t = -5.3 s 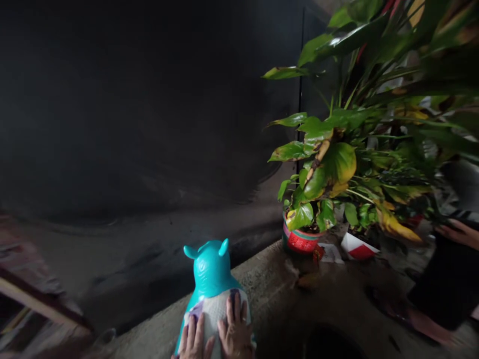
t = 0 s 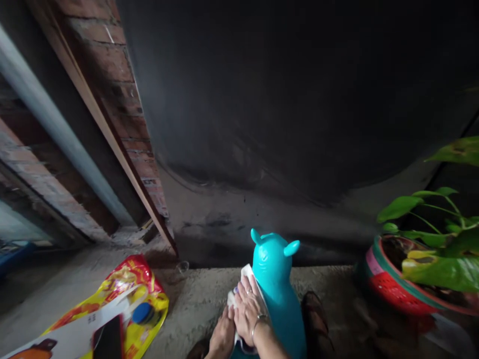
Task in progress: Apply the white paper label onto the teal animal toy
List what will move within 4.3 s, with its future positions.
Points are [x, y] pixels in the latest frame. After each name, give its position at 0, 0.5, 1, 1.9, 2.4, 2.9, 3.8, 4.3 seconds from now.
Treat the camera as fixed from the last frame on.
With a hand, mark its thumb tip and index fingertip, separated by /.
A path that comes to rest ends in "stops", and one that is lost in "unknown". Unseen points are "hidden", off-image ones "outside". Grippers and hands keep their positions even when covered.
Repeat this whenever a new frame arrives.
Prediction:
white paper sheet with purple patches: [244, 299] [251, 318] [255, 350] [256, 327] [255, 352] [260, 303] [262, 344] [264, 307]
right hand: [234, 305]/[235, 287] [243, 336]/[241, 316] outside/[251, 355] [257, 345]/[260, 323] [268, 358]/[290, 347] [274, 293]/[286, 279] outside/[284, 343] [270, 305]/[279, 286]

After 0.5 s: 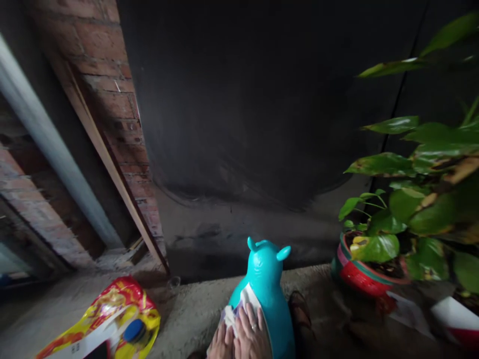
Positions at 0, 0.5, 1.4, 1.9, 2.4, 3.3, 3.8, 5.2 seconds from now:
white paper sheet with purple patches: [241, 317] [245, 345] [246, 326] [245, 347] [249, 304] [251, 340] [253, 307] [235, 308]
right hand: [234, 334]/[232, 317] outside/[241, 348] [246, 340]/[249, 320] [257, 351]/[275, 337] [261, 293]/[271, 280] [256, 353]/[272, 338] [258, 304]/[265, 286] [232, 310]/[229, 290]

